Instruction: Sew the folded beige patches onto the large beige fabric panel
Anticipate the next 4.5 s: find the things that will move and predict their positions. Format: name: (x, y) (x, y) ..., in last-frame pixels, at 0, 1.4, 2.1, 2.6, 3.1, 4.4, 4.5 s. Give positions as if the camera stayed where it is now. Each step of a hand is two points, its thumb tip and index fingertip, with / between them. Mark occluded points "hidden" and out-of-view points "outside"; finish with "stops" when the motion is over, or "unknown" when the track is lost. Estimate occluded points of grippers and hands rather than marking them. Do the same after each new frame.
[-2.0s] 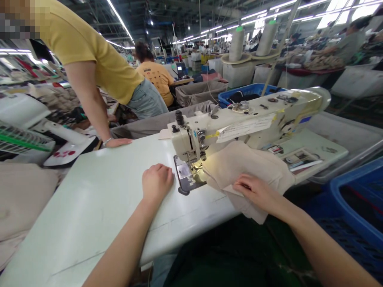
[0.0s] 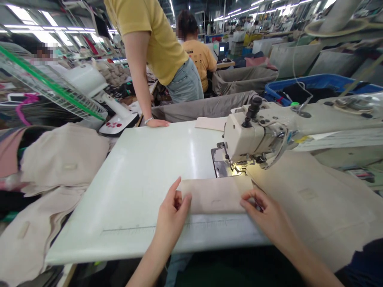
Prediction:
beige fabric patch: (215, 195) (217, 198) (216, 196) (215, 195) (216, 195) (225, 168) (225, 169)
left hand: (189, 195)/(184, 183) (188, 197)/(194, 195) (189, 193)/(193, 194) (190, 192)/(193, 194) (190, 194)/(192, 193) (227, 161)/(228, 155) (226, 161)/(228, 155)
right hand: (242, 199)/(243, 202) (242, 201)/(244, 202) (244, 197)/(240, 199) (244, 194)/(240, 197) (245, 198)/(241, 198) (234, 197)/(235, 193) (234, 197)/(235, 192)

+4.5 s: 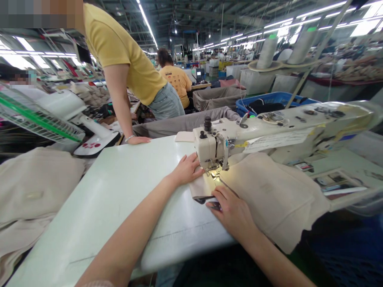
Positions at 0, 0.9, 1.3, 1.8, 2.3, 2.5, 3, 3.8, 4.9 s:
beige fabric patch: (202, 177) (196, 171) (195, 167) (192, 160) (191, 158) (191, 159) (183, 195) (183, 188) (178, 175)
left hand: (204, 170)/(205, 164) (209, 201)/(215, 194) (208, 194)/(213, 190) (205, 182)/(210, 180) (203, 182)/(210, 177) (203, 182)/(210, 177) (212, 206)/(212, 200) (211, 203)/(214, 193) (205, 184)/(209, 176)
right hand: (210, 202)/(212, 198) (215, 203)/(210, 192) (215, 195)/(209, 188) (213, 195)/(208, 186) (213, 199)/(209, 190) (212, 199)/(208, 189) (220, 198)/(214, 193) (220, 201)/(213, 194) (215, 198)/(212, 191)

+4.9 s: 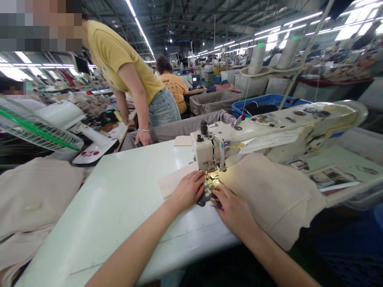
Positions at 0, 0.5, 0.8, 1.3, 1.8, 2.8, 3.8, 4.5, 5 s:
beige fabric patch: (178, 179) (176, 196) (175, 200) (194, 206) (182, 205) (182, 193) (182, 184) (179, 173) (211, 219)
left hand: (205, 186)/(208, 178) (205, 208)/(207, 192) (199, 203)/(206, 198) (177, 197)/(171, 197) (207, 210)/(214, 199) (210, 194)/(212, 184) (211, 201)/(213, 196) (207, 186)/(210, 180) (210, 206)/(211, 203)
right hand: (215, 200)/(212, 193) (221, 197)/(218, 195) (222, 198)/(218, 195) (233, 211)/(216, 203) (235, 221)/(214, 216) (227, 202)/(213, 200) (225, 200)/(211, 193) (223, 200)/(209, 191) (221, 203)/(212, 196)

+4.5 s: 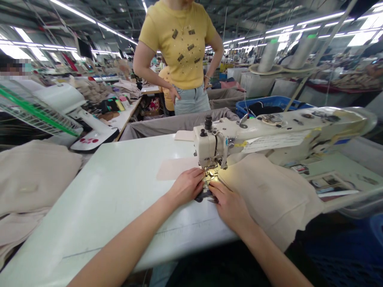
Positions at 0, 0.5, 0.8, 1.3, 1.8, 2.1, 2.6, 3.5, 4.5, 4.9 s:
beige fabric patch: (178, 167) (206, 215) (209, 216) (205, 198) (206, 190) (207, 191) (204, 190) hidden hidden hidden
left hand: (205, 182)/(209, 177) (207, 203)/(208, 200) (206, 207)/(210, 200) (204, 190)/(205, 188) (202, 191)/(207, 183) (204, 194)/(207, 183) (202, 196)/(203, 182) (186, 177)/(189, 170) (235, 213)/(241, 208) (265, 215)/(268, 205)
right hand: (220, 198)/(207, 188) (218, 200)/(209, 193) (220, 208)/(211, 203) (216, 193)/(209, 190) (225, 203)/(218, 198) (224, 204)/(216, 197) (224, 202)/(217, 197) (261, 217)/(261, 211) (264, 216)/(268, 227) (273, 205)/(266, 205)

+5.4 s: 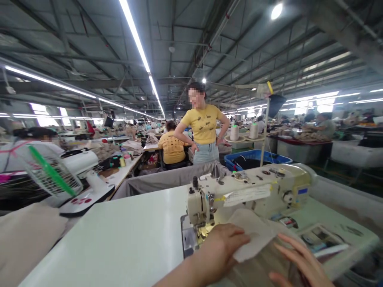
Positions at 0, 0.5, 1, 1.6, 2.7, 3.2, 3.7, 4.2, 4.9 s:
beige fabric patch: (254, 235) outside (181, 277) outside outside outside outside outside (196, 244)
left hand: (248, 260)/(255, 242) outside (162, 275)/(166, 273) outside/(145, 274) outside outside outside outside (195, 233)/(194, 223)

